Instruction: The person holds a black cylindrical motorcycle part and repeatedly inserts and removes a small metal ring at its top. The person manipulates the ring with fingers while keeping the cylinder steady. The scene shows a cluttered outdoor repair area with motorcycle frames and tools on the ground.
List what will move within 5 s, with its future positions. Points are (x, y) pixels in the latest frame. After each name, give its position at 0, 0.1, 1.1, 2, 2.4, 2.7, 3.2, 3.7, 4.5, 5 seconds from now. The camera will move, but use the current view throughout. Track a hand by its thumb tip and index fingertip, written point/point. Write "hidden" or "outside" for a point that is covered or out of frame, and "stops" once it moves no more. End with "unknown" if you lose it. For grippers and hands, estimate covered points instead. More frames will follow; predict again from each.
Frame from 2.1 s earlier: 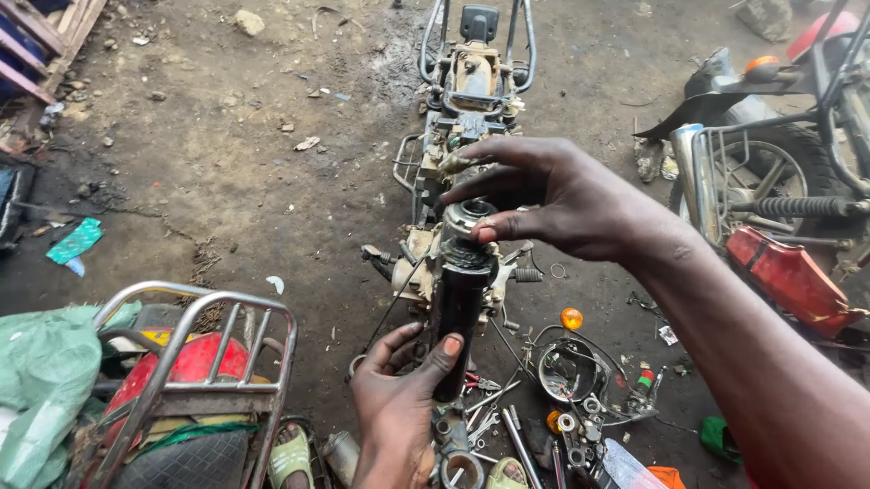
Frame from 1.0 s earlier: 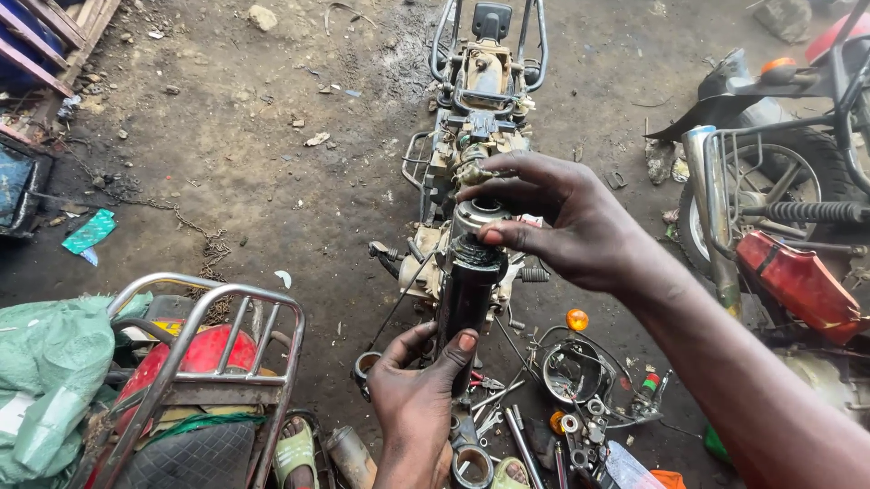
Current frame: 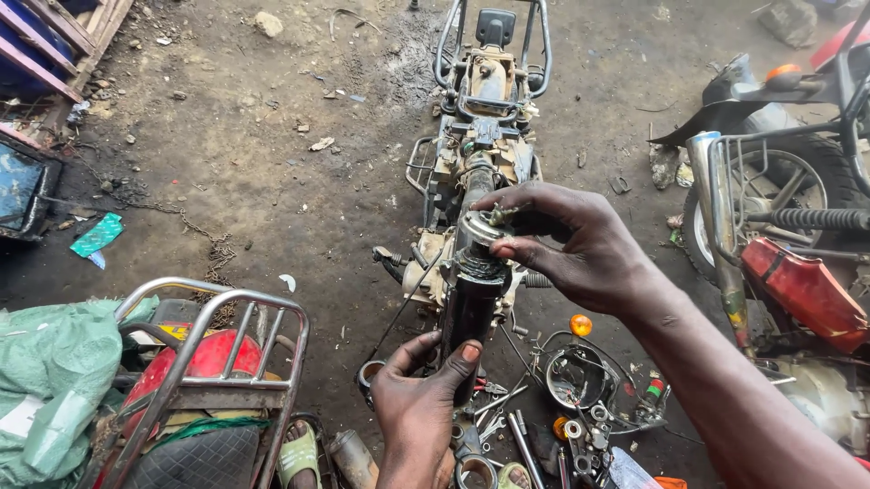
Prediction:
right hand: (495, 248)/(487, 213) (496, 249)/(481, 210) (450, 254)/(483, 218) (500, 260)/(466, 218) (463, 257)/(522, 210) (446, 235)/(512, 216) (509, 247)/(465, 220) (503, 257)/(492, 233) (465, 253)/(510, 219) (495, 252)/(469, 228)

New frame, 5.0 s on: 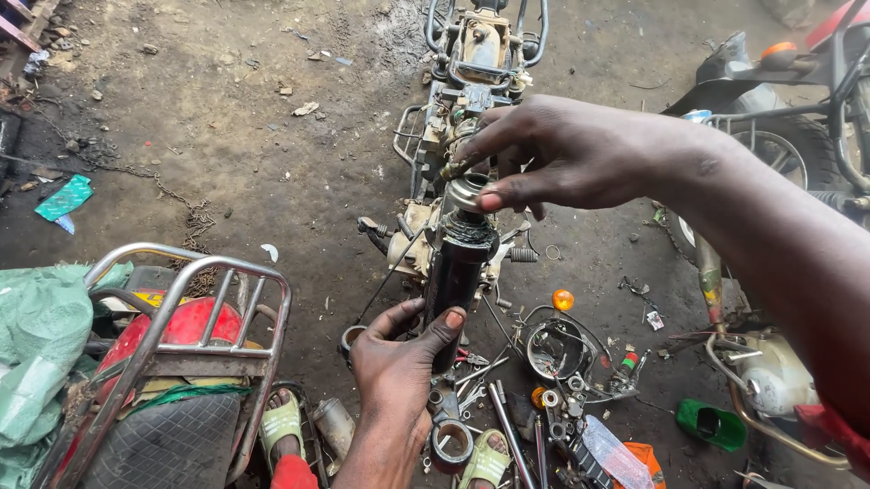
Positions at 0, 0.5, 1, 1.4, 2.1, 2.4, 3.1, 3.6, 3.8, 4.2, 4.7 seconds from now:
small silver metal ring nut: (472, 192) (473, 191) (472, 185) (470, 182) (462, 199) (457, 194) (473, 189) (474, 193) (471, 194) (471, 210) (479, 196)
left hand: (458, 313)/(424, 302) (458, 314)/(425, 301) (458, 312)/(425, 301) (457, 312)/(424, 301) (458, 314)/(424, 301) (450, 310)/(415, 298) (474, 300)/(432, 304) stops
right hand: (481, 210)/(455, 187) (485, 218)/(443, 181) (454, 195)/(494, 204) (422, 183)/(489, 191) (464, 213)/(436, 186) (450, 210)/(431, 186) (454, 194)/(422, 179) (460, 195)/(439, 198) (450, 195)/(448, 201) (457, 213)/(427, 210) (503, 193)/(435, 183)

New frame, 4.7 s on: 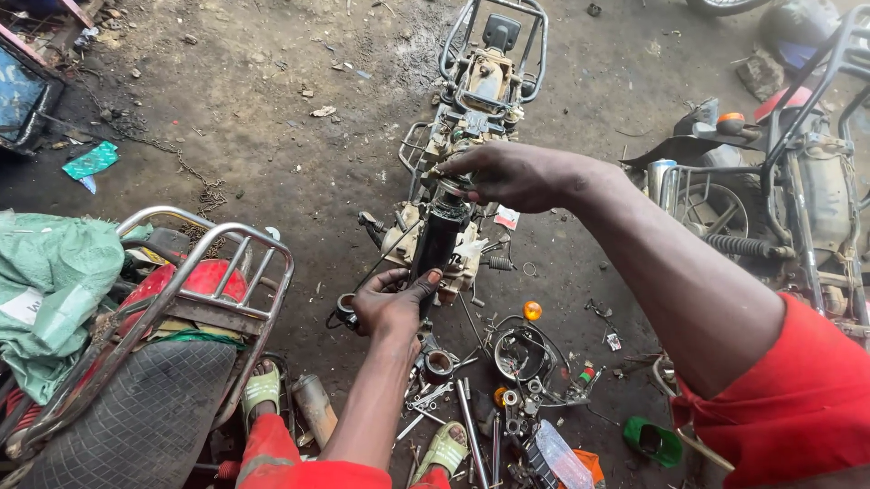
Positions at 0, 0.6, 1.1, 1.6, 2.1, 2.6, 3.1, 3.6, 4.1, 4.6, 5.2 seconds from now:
right hand: (469, 187)/(427, 176) (446, 187)/(438, 189) (422, 192)/(423, 185) (462, 194)/(444, 168) (445, 193)/(451, 173) (456, 181)/(446, 178) (460, 181)/(438, 169) (460, 196)/(441, 180) (445, 194)/(445, 182) (435, 180)/(439, 173) (469, 185)/(448, 175)

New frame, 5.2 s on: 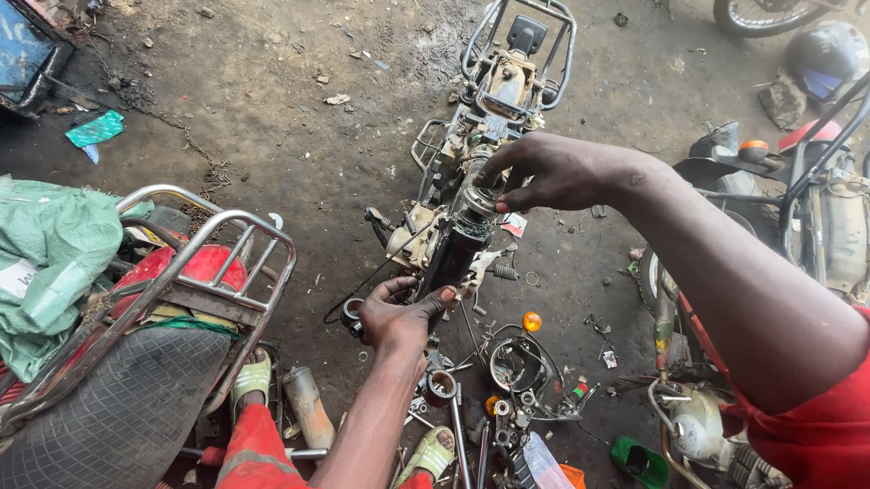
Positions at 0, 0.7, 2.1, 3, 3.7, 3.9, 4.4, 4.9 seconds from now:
right hand: (495, 203)/(471, 188) (497, 210)/(467, 190) (487, 210)/(464, 195) (487, 210)/(470, 197) (459, 189)/(492, 207) (458, 183)/(493, 208) (472, 197)/(461, 186) (505, 202)/(452, 189)

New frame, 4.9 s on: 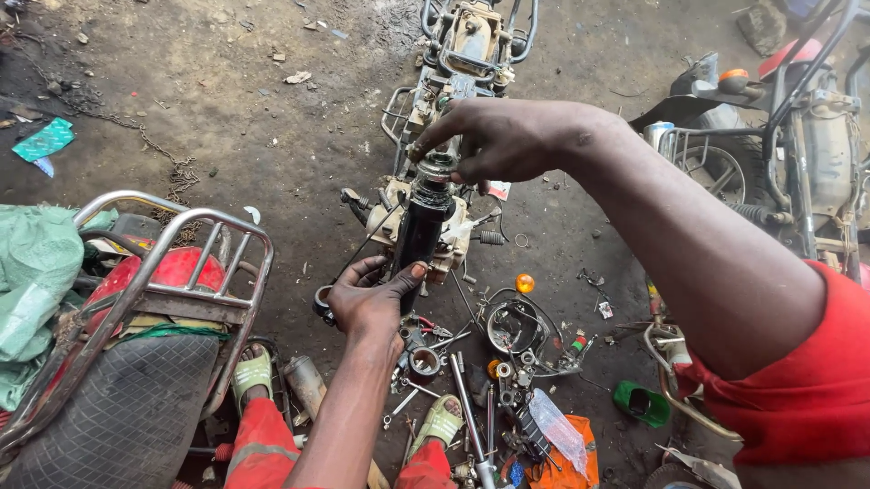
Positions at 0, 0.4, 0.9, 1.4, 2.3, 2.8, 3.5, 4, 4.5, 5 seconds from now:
right hand: (463, 165)/(405, 158) (442, 167)/(425, 156) (432, 160)/(413, 162) (451, 166)/(416, 154) (437, 166)/(416, 156) (431, 161)/(414, 153) (433, 166)/(417, 152) (433, 167)/(415, 162) (440, 164)/(409, 156) (460, 170)/(409, 172)

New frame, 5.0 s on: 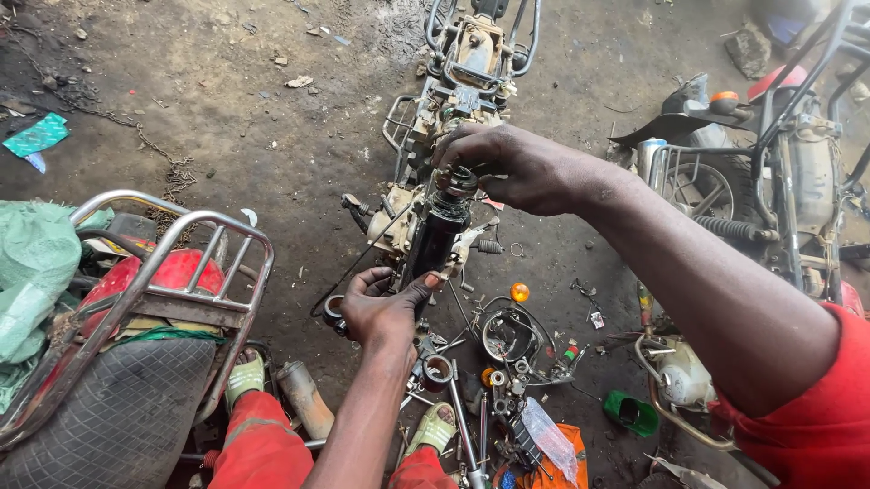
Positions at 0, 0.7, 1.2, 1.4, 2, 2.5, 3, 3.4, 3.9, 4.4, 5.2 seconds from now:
right hand: (482, 183)/(433, 184) (458, 182)/(443, 171) (456, 184)/(438, 171) (451, 177)/(451, 173) (443, 170)/(427, 171) (437, 173)/(444, 174) (474, 186)/(449, 172) (461, 193)/(440, 178) (470, 185)/(427, 183) (449, 191)/(433, 181) (460, 173)/(439, 164)

